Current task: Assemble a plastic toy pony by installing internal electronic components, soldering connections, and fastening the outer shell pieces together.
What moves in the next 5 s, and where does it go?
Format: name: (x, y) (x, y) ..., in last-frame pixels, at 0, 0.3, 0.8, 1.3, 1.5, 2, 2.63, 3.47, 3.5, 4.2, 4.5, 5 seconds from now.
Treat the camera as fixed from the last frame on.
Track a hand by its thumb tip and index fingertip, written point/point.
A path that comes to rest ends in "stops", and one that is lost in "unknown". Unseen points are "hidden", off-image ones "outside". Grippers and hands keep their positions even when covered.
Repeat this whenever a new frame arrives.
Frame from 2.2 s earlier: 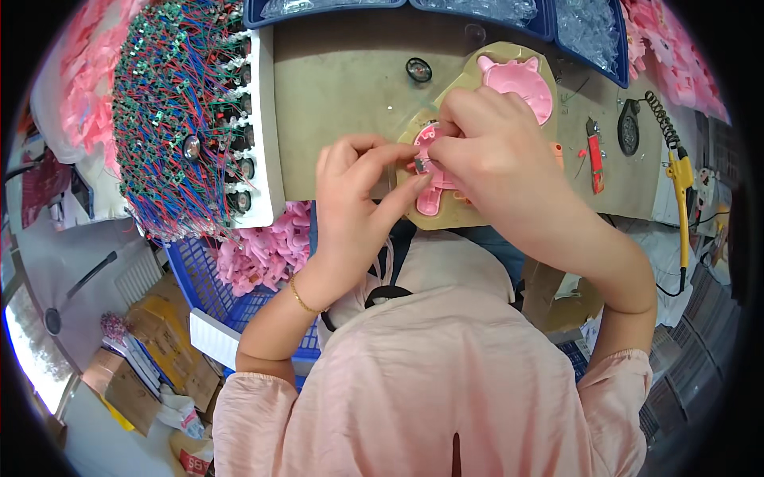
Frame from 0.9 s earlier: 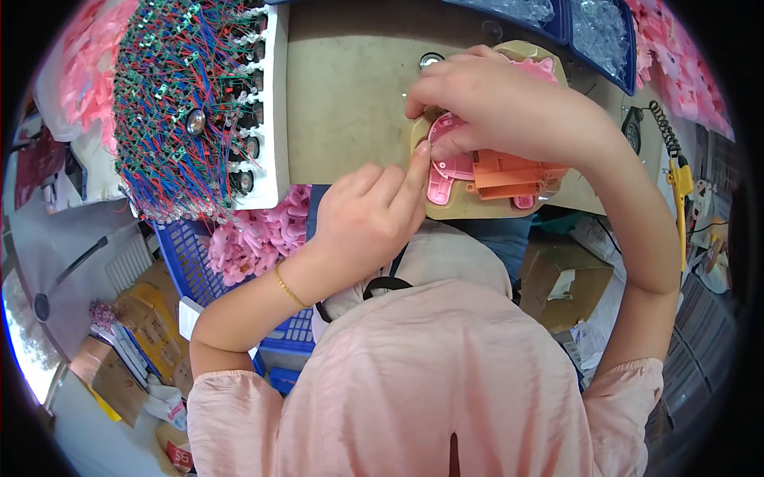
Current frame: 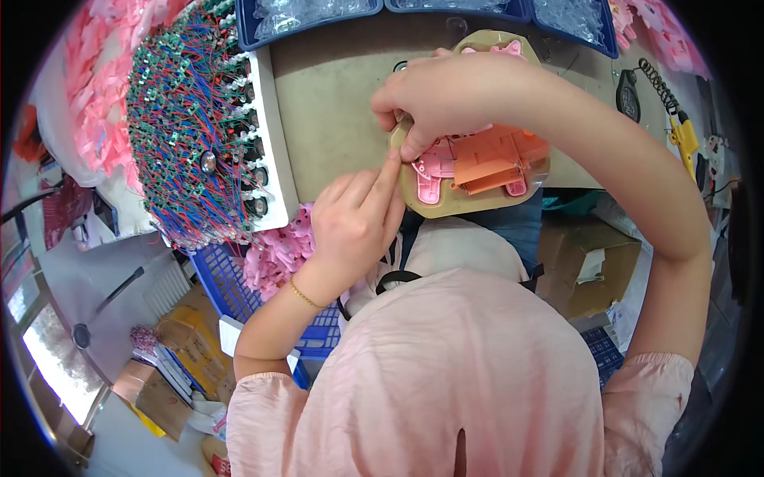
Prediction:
orange plastic gearbox: (495, 159) (495, 159) (462, 215) (468, 208) (468, 208) (468, 208) (468, 208) (475, 196) (474, 185) (465, 153) (488, 147) (473, 148)
small circuit board with colored wires and LEDs: hidden (436, 125) (445, 102) (418, 102) (471, 130) (437, 113) (451, 113) (430, 73) (421, 69) (414, 105) stops
left hand: (390, 189)/(396, 155) (384, 160)/(387, 136) (454, 108)/(451, 101) (425, 78)/(434, 85) (460, 143)/(467, 116) (431, 108)/(430, 83) (452, 119)/(448, 98) (436, 87)/(431, 77) (430, 83)/(427, 73) (419, 205)/(429, 171) (464, 175)/(477, 131) (411, 121)/(394, 113)
right hand: (411, 157)/(406, 124) (535, 111)/(524, 83) (510, 230)/(513, 216) (521, 155)/(523, 145) (534, 171)/(531, 154) (481, 144)/(481, 134) (478, 143)/(474, 131) (492, 227)/(489, 166) (497, 217)/(488, 157) (501, 180)/(477, 123) (512, 176)/(511, 124) (455, 72)/(473, 73)

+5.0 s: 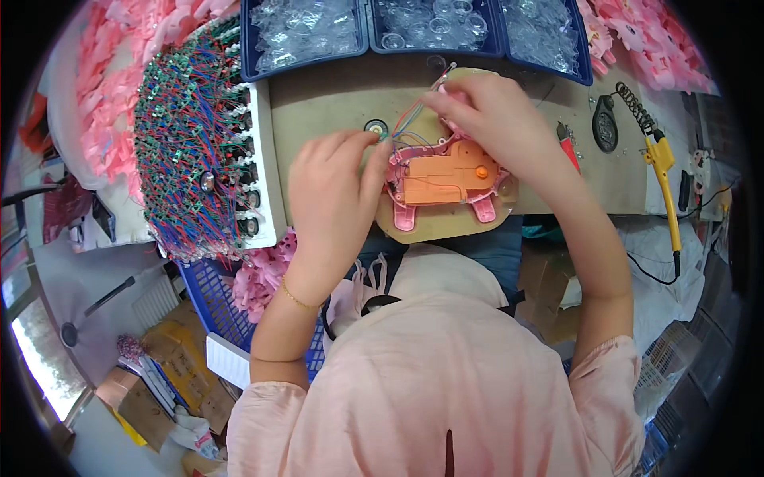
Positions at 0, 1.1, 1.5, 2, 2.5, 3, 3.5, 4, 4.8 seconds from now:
small circuit board with colored wires and LEDs: (392, 135) (428, 147) (420, 140) (411, 143) (417, 143) (418, 142) (454, 177) (447, 175) (453, 175)
small round black speaker: (376, 129) (469, 111) (494, 108) (471, 124) stops
left hand: (391, 149)/(377, 142) (418, 153)/(422, 148) (411, 150)/(418, 143) (394, 152)/(412, 141) (404, 149)/(417, 136) (407, 147)/(421, 130) (431, 205)/(443, 175) (435, 207)/(445, 183) (438, 222)/(465, 201)
right hand: (435, 104)/(453, 105) (494, 156)/(492, 161) (487, 119)/(485, 93) (478, 129)/(468, 111) (478, 117)/(478, 108) (440, 242)/(429, 221) (477, 253)/(477, 234) (515, 207)/(522, 198) (498, 182)/(499, 165)

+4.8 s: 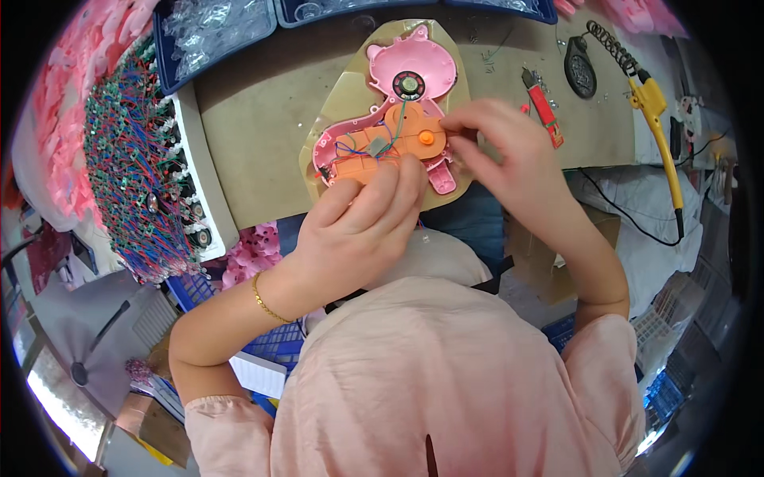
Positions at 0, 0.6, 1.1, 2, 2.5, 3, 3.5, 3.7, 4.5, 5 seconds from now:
small circuit board with colored wires and LEDs: (378, 147) (370, 146) (379, 150) (356, 163) (356, 163) (356, 163) (356, 163) (356, 163) (383, 181) (352, 178)
pink pony shell half with legs and blue link: hidden hidden hidden hidden (100, 44) (211, 164) (266, 216) (245, 214) (330, 155) (334, 151)
clear plastic dome piece: hidden hidden hidden outside outside (460, 141) stops
left hand: (389, 200)/(414, 171) (390, 203)/(411, 167) (406, 205)/(411, 177) (152, 35)/(150, 2) (72, 63)/(78, 42) (143, 199)/(155, 170) (173, 242)/(214, 197) (223, 235)/(260, 182) (350, 186)/(332, 152) (362, 195)/(336, 160)
right hand: (453, 143)/(451, 123) (465, 123)/(453, 108) (468, 141)/(468, 127) outside (304, 2)/outside (456, 168)/(470, 139) (332, 268)/(319, 188) (357, 294)/(331, 238) (405, 199)/(399, 188) (378, 181)/(374, 166)

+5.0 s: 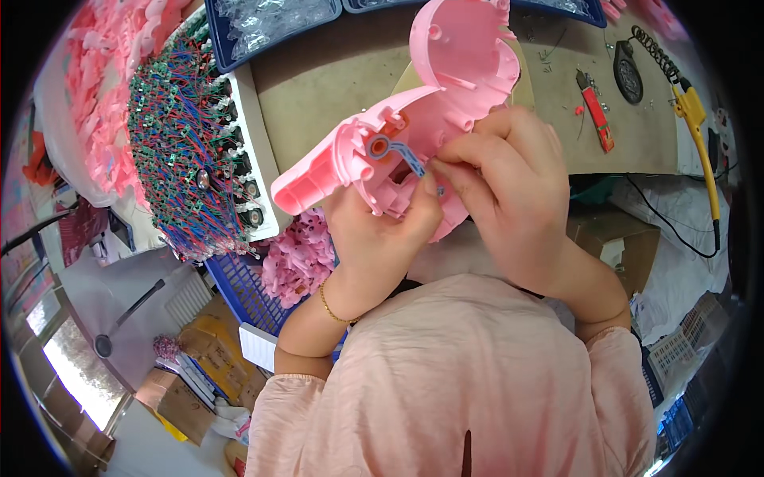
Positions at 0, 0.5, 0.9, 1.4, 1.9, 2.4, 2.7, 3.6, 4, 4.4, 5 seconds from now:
small circuit board with colored wires and LEDs: (434, 161) (439, 156) (440, 142) (441, 127) hidden hidden hidden hidden hidden (442, 128) (438, 136)
pink pony shell half with legs and blue link: (406, 137) (404, 136) (512, 130) (509, 105) (411, 97) (430, 100) (430, 100) (430, 100) (433, 120) (512, 99) (506, 103)
left hand: (431, 183)/(407, 146) (433, 175)/(405, 140) (428, 142)/(470, 91) (434, 178)/(444, 144) (439, 205)/(467, 157) (438, 193)/(465, 146) (435, 189)/(467, 143) (448, 193)/(481, 150) (447, 211)/(466, 167) (464, 207)/(483, 158) (459, 197)/(487, 156)
right hand: (451, 169)/(451, 153) (456, 170)/(460, 158) (509, 128)/(464, 64) (516, 142)/(464, 94) (421, 120)/(412, 118) (494, 171)/(499, 158) (494, 173)/(492, 157) (506, 172)/(504, 157) (414, 139)/(432, 112) (478, 99)/(487, 94) (482, 129)/(459, 65)

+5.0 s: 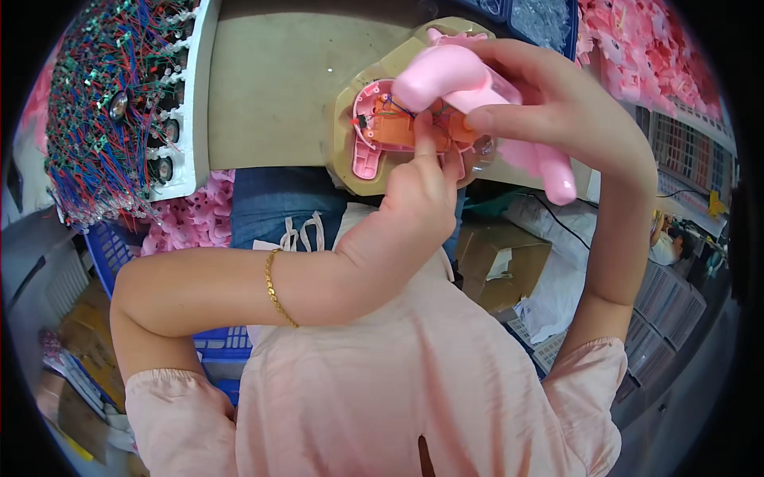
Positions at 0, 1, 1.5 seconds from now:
pink pony shell half with legs and blue link: (489, 107) (439, 118) (446, 114)
left hand: (405, 184)/(440, 150) (344, 164)/(357, 127) (413, 137)/(423, 67)
right hand: (475, 122)/(455, 62) (461, 158)/(425, 82) (449, 163)/(415, 91)

